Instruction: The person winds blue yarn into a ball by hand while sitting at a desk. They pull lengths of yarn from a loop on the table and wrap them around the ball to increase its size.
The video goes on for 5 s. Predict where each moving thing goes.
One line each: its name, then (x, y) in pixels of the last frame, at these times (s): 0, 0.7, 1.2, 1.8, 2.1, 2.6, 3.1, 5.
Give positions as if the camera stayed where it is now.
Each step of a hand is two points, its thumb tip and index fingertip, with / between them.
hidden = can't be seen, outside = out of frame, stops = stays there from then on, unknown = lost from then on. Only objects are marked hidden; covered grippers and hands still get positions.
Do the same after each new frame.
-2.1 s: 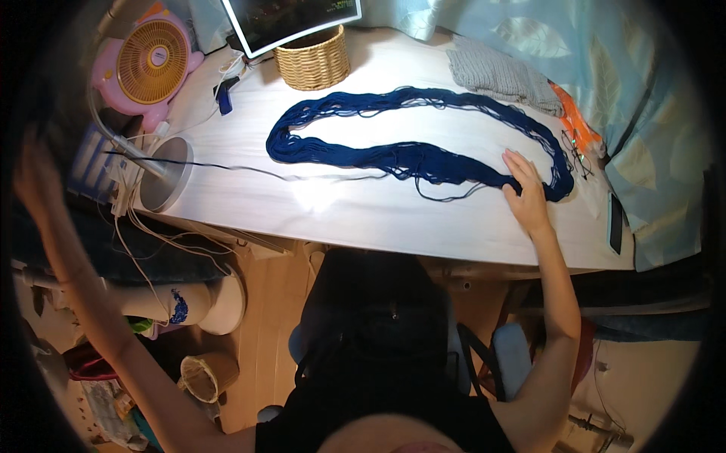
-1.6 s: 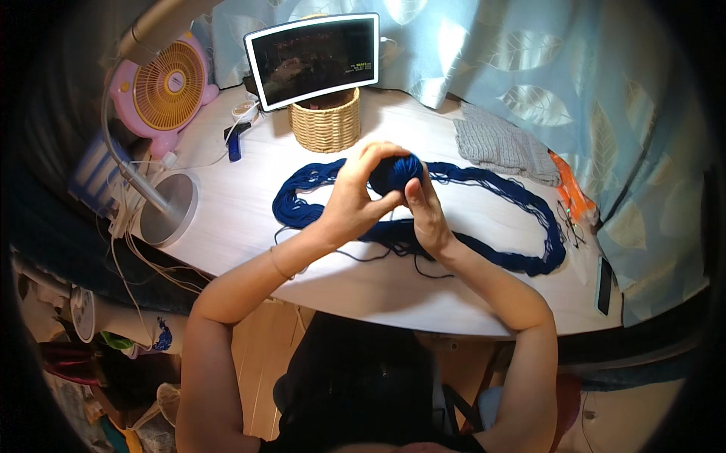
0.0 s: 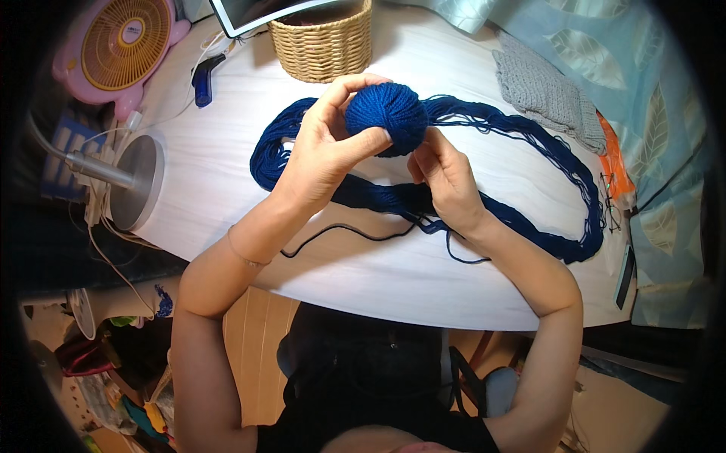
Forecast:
blue yarn ball: (386, 119) (416, 158) (423, 188) (394, 124) (377, 105) (390, 142) (405, 163) hidden
left hand: (389, 131)/(383, 84) (398, 183)/(430, 113) (403, 212)/(444, 141) (374, 129)/(388, 88) (367, 108)/(366, 77) (391, 162)/(404, 114) (397, 181)/(420, 133) unknown
right hand: (421, 149)/(402, 133) (438, 124)/(408, 131) (446, 135)/(434, 143) (424, 137)/(412, 147) (394, 174)/(388, 176) (402, 175)/(406, 173) (432, 149)/(433, 143) (423, 154)/(387, 153)

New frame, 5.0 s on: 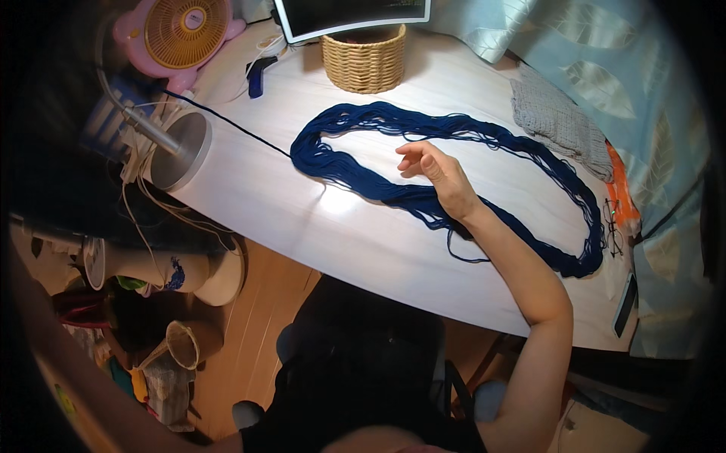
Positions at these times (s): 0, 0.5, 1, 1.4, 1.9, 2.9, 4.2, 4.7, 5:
blue yarn ball: hidden hidden hidden (319, 128) (315, 119) (429, 177) (400, 124) (410, 147) (413, 159)
right hand: (432, 153)/(404, 156) (269, 231)/(271, 188) outside outside (587, 135)/(595, 107) (466, 179)/(410, 144) (417, 165)/(410, 161) (415, 174)/(425, 165) (422, 171)/(434, 156)

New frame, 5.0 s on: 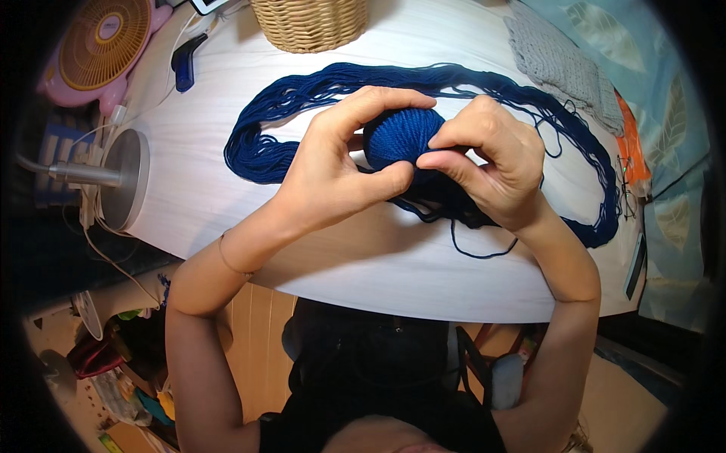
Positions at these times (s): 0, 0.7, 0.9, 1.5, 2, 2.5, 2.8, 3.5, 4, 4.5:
blue yarn ball: (404, 142) (427, 168) (425, 159) (404, 123) (401, 124) (372, 87) (395, 121) (409, 146) (424, 165) (430, 179)
left hand: (401, 169)/(422, 102) (403, 189)/(452, 117) (400, 185)/(446, 117) (399, 152)/(400, 81) (398, 154)/(393, 79) (369, 91)/(357, 60) (401, 139)/(394, 87) (412, 171)/(419, 113) (413, 186)/(445, 125) (417, 201)/(455, 137)
right hand: (421, 164)/(438, 141) (450, 114)/(450, 111) (442, 108)/(442, 107) (398, 175)/(405, 107) (401, 183)/(409, 112) (413, 156)/(408, 146) (409, 180)/(418, 172) (442, 164)/(453, 150) (445, 147)/(457, 131) (475, 129)/(482, 124)

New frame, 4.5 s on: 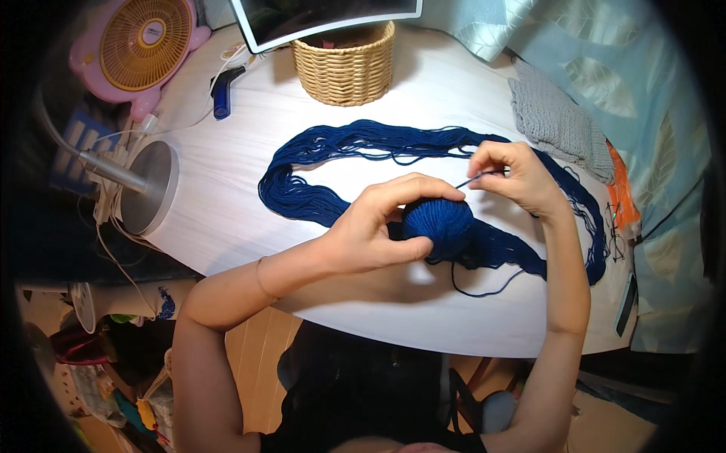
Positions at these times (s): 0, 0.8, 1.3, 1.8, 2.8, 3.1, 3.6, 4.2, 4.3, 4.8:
blue yarn ball: (438, 226) hidden hidden hidden (368, 132) (486, 214) (404, 171) (404, 173) (397, 159) (393, 158)
right hand: (477, 186)/(483, 181) (557, 176)/(524, 157) (512, 173)/(520, 164) (655, 98)/(630, 86) (628, 242)/(631, 213) (555, 164)/(459, 139) (425, 168)/(409, 143) (418, 173)/(409, 184) (413, 182)/(403, 186) (401, 197)/(392, 200)

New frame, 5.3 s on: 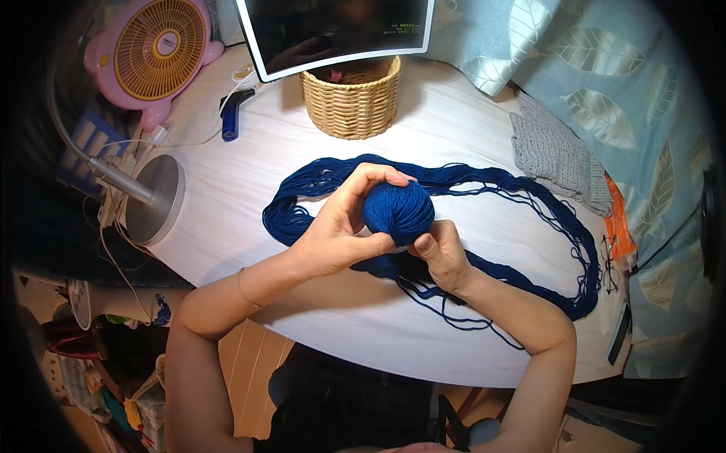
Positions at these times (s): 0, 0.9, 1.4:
blue yarn ball: (398, 211) (397, 211) (385, 192)
left hand: (395, 241)/(401, 180) (389, 241)/(399, 184) (384, 215)/(383, 163)

